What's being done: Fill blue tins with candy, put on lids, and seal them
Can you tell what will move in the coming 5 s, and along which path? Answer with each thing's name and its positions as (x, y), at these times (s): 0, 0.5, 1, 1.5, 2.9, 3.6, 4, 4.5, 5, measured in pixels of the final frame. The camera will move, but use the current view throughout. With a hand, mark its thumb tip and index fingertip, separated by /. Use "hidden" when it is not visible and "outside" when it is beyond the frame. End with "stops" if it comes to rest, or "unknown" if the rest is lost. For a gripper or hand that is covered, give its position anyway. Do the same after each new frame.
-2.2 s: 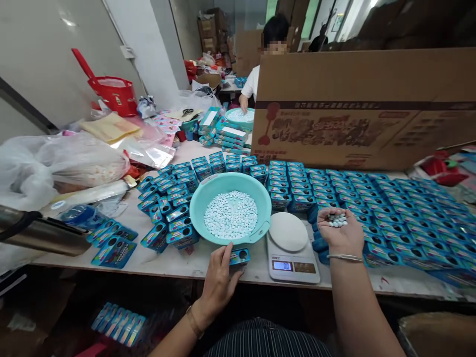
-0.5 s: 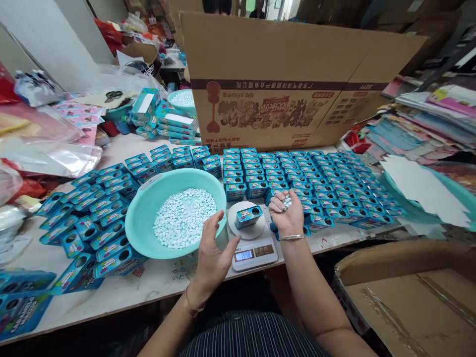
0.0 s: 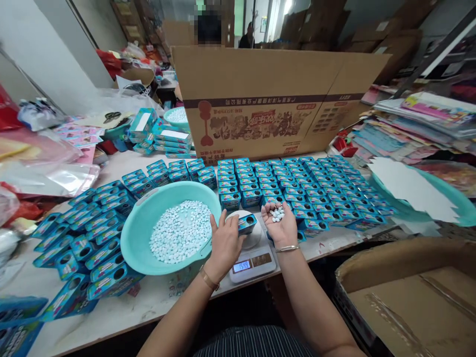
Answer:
blue candy tin: (247, 223) (258, 215) (258, 219) (256, 223) (134, 321) (81, 321) (91, 309) stops
blue candy tin: outside outside outside outside outside outside outside (51, 351) (247, 223)
handful of pale candies: (277, 213) (271, 218) (265, 218) (263, 222) (251, 221) (248, 224) (247, 222) (277, 216) (308, 224)
left hand: (240, 233)/(239, 217) (250, 222)/(254, 208) (248, 228)/(257, 217) (245, 229)/(254, 220) (136, 334)/(127, 320) (80, 329)/(77, 308) outside outside (241, 230)/(241, 216)
right hand: (282, 202)/(281, 207) (276, 204)/(275, 210) (268, 207)/(269, 211) (266, 209)/(267, 215) (244, 215)/(251, 214) (237, 215)/(247, 215) (239, 212)/(247, 214) (271, 205)/(278, 209) (306, 212)/(311, 221)

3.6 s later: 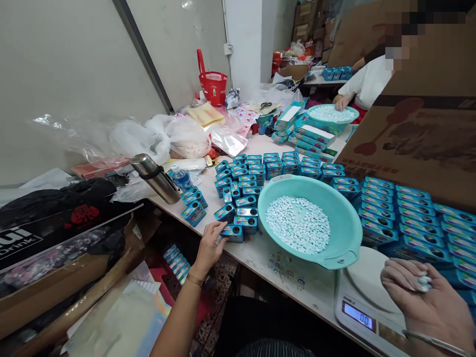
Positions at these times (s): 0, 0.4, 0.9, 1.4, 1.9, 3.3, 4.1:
blue candy tin: (193, 213) (191, 214) (233, 239) (412, 279) (453, 288) (417, 278) (429, 284)
handful of pale candies: (424, 284) (425, 281) outside outside outside outside outside
left hand: (225, 235)/(228, 223) (199, 218)/(174, 210) (230, 247)/(216, 233) (387, 277)/(399, 263) (360, 255)/(333, 211) (424, 289)/(426, 274) (405, 267)/(414, 259)
right hand: (405, 260)/(429, 272) (410, 258)/(431, 271) outside outside outside outside outside

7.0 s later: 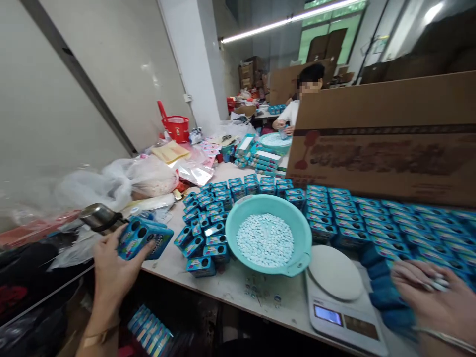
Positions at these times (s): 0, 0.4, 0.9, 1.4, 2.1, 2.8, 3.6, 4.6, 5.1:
blue candy tin: (137, 231) (346, 252) (343, 259) (343, 259) (343, 259) (376, 263) (361, 263) (168, 256) (170, 257)
blue candy tin: (151, 241) (353, 272) (325, 280) (259, 290) (254, 283) stops
handful of pale candies: (439, 284) outside outside (456, 293) (420, 258) hidden (415, 288) (411, 279) (409, 274)
left hand: (152, 239)/(132, 226) (355, 282)/(358, 256) (328, 289)/(328, 270) (260, 293)/(258, 279) (314, 305)/(310, 274) (358, 266)/(376, 265) (361, 268)/(362, 255) (169, 255)/(163, 247) (220, 266)/(206, 250)
right hand: (423, 267)/(433, 281) (474, 293)/outside outside (452, 274)/(464, 289) (425, 244)/(425, 257) unknown

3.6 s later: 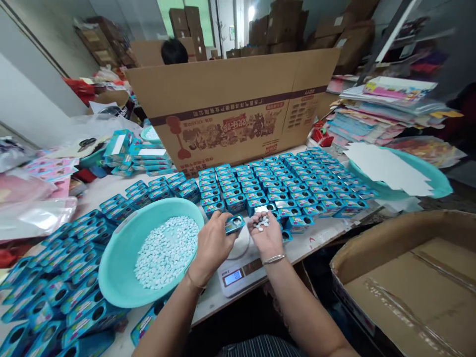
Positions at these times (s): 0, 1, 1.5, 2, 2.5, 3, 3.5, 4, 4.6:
blue candy tin: (234, 225) outside outside stops
blue candy tin: (147, 322) (147, 322) (147, 322) (181, 315) (226, 230) (226, 230) (226, 230) (233, 222) (225, 231)
handful of pale candies: (262, 222) (257, 219) (255, 217) (275, 218) (292, 223) (271, 215) (262, 210) (242, 210) hidden
left hand: (233, 231)/(232, 220) outside outside (182, 320)/(179, 304) (219, 239)/(197, 216) (169, 271)/(120, 260) (204, 252)/(180, 230) (236, 226)/(232, 214) (216, 234)/(201, 216)

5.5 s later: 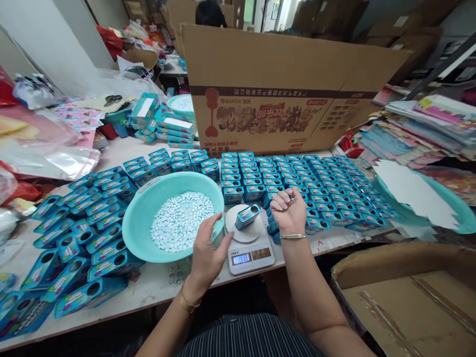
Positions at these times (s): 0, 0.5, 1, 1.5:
blue candy tin: (248, 216) (223, 239) outside outside
left hand: (227, 232)/(221, 215) (227, 250)/(223, 232) outside outside

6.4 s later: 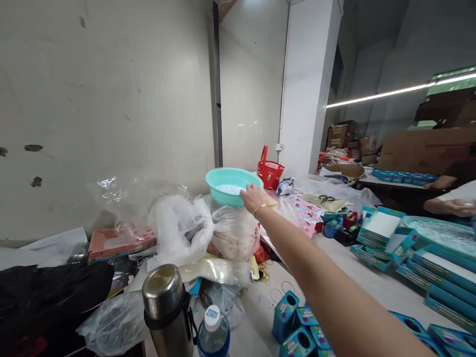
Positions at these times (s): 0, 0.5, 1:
right hand: (244, 197)/(242, 196) (248, 226)/(245, 219) unknown

